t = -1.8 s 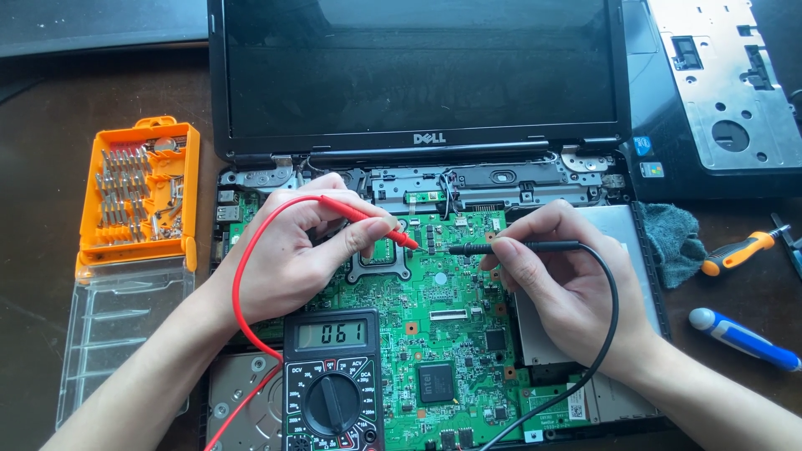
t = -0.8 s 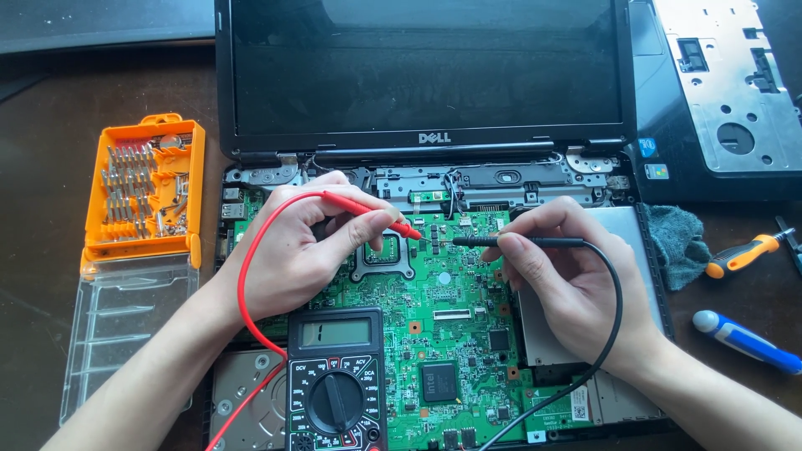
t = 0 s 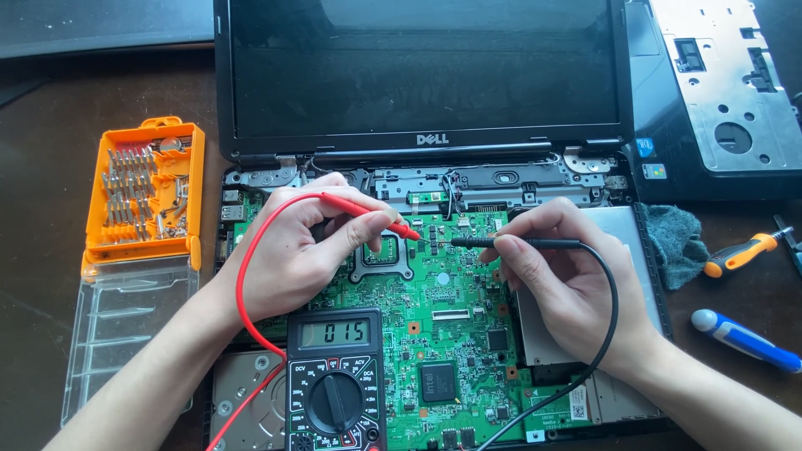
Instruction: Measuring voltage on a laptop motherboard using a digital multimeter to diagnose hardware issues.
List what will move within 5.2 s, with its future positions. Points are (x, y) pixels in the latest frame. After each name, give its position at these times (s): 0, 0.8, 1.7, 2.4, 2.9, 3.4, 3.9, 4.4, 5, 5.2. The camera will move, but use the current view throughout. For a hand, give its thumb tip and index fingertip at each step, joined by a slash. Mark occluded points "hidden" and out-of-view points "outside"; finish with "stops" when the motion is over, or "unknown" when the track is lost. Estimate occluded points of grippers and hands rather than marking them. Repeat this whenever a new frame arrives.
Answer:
right hand: (501, 245)/(501, 240) (501, 245)/(501, 241) (502, 246)/(498, 237) (502, 247)/(498, 238) (502, 247)/(498, 238) (500, 249)/(496, 238) (501, 250)/(497, 238) (500, 251)/(487, 237) stops

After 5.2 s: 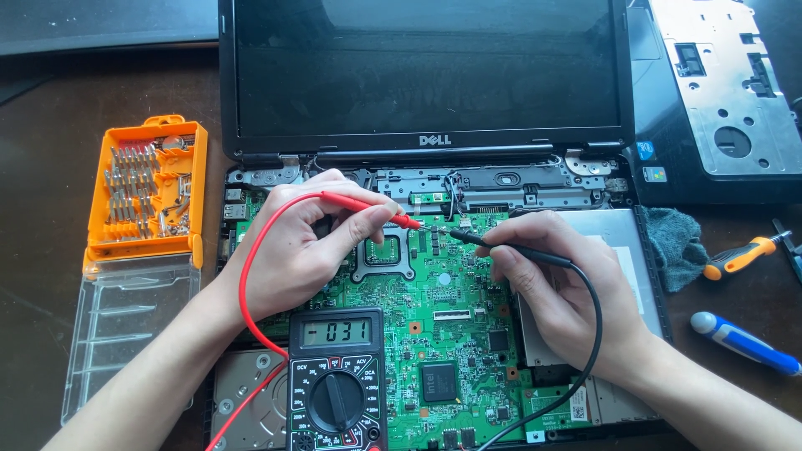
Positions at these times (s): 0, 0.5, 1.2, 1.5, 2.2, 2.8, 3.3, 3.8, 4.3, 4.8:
red multimeter probe: (372, 210) (372, 209) (372, 209) (372, 209) (381, 219) stops
left hand: (386, 214)/(400, 213) (387, 215)/(400, 210) (387, 214)/(401, 213) (387, 213)/(401, 212) (394, 227)/(415, 212) (394, 231)/(416, 213) stops

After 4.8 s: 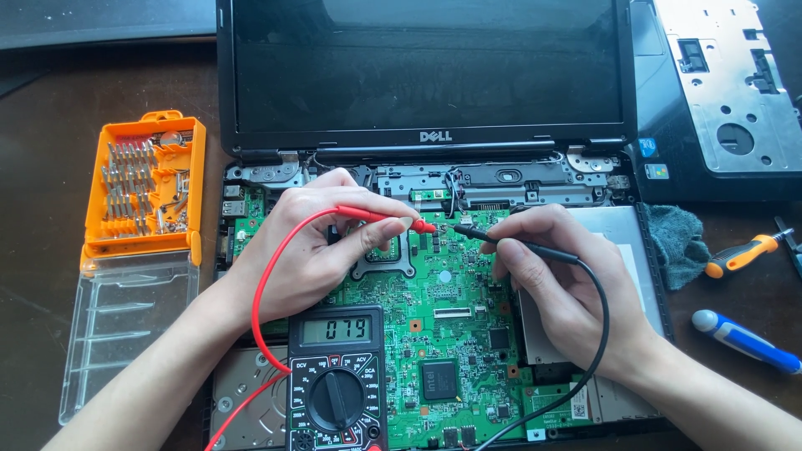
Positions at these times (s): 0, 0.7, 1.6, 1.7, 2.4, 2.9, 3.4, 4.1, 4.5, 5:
red multimeter probe: (386, 219) (381, 228) (380, 231) (381, 231) (382, 229) (384, 229) (387, 227) (386, 224) (380, 210) (405, 227)
black multimeter probe: (518, 244) (525, 263) (527, 261) (525, 260) (523, 265) (533, 256) (524, 253) (524, 253) (583, 211) (553, 235)
left hand: (398, 228)/(418, 216) (397, 235)/(412, 235) (394, 238)/(409, 240) (395, 238)/(412, 236) (395, 236)/(411, 235) (397, 237)/(413, 237) (401, 236)/(417, 226) (399, 233)/(414, 226) (387, 218)/(411, 209) (418, 235)/(433, 225)
right hand: (507, 248)/(491, 237) (509, 255)/(500, 262) (513, 253)/(504, 260) (511, 254)/(499, 258) (511, 257)/(499, 261) (522, 246)/(511, 252) (512, 248)/(501, 246) (509, 251)/(500, 244) (587, 195)/(572, 205) (542, 215)/(531, 237)

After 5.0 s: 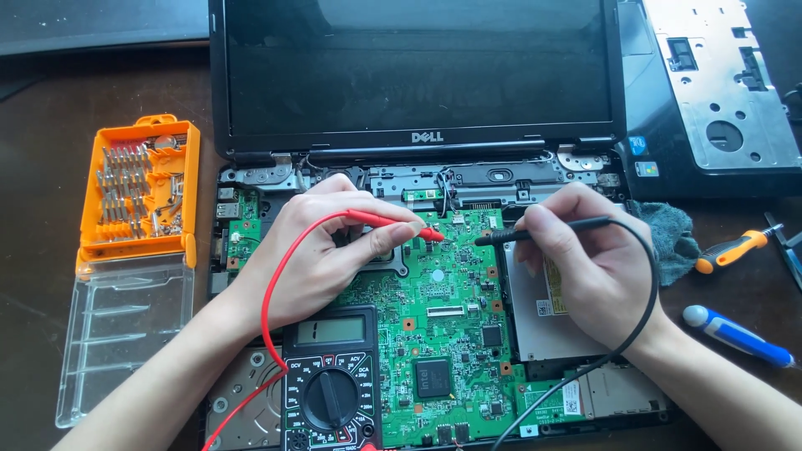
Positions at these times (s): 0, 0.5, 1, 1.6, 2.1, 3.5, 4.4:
black multimeter probe: (543, 232) (535, 235) (537, 235) (535, 237) (531, 238) (524, 274) (528, 282)
right hand: (532, 212)/(521, 234) (523, 220)/(514, 233) (528, 220)/(520, 234) (523, 220)/(521, 235) (518, 222)/(516, 237) (476, 266)/(455, 238) (476, 276)/(452, 244)

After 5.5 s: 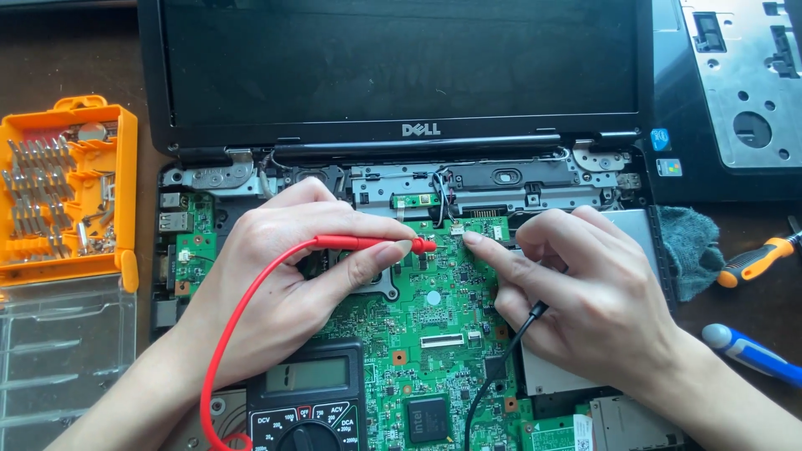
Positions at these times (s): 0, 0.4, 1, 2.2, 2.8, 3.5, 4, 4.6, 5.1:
red multimeter probe: (375, 244) (384, 247) (372, 244) (380, 256) (383, 257) (386, 248) (385, 244) (352, 217) (350, 216)
black multimeter probe: (551, 288) (615, 301) (559, 267) (555, 270) (554, 272) (558, 255) stops
left hand: (397, 257)/(418, 235) (401, 260)/(425, 240) (388, 254)/(410, 241) (399, 270)/(422, 252) (401, 272)/(426, 247) (397, 268)/(419, 225) (394, 261)/(417, 223) (373, 223)/(393, 213) (371, 218)/(392, 217)
right hand: (505, 272)/(470, 236) (583, 271)/(547, 224) (551, 241)/(532, 276) (549, 241)/(525, 277) (546, 242)/(524, 278) (552, 230)/(524, 255) (548, 233)/(525, 256) stops

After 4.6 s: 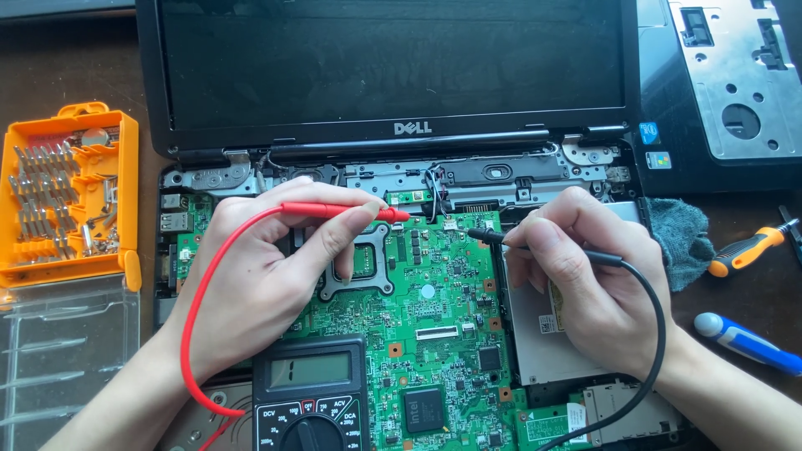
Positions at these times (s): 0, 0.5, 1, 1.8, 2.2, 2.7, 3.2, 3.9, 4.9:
red multimeter probe: (345, 212) (343, 210) (343, 211) (391, 216) (399, 219) (408, 210) (401, 199) (406, 207) outside
left hand: (364, 217)/(384, 208) (362, 212)/(383, 211) (362, 213)/(383, 211) (409, 224)/(429, 213) (421, 227)/(439, 218) (442, 229)/(439, 218) (421, 207)/(436, 208) (424, 219)/(445, 211) outside/(717, 394)

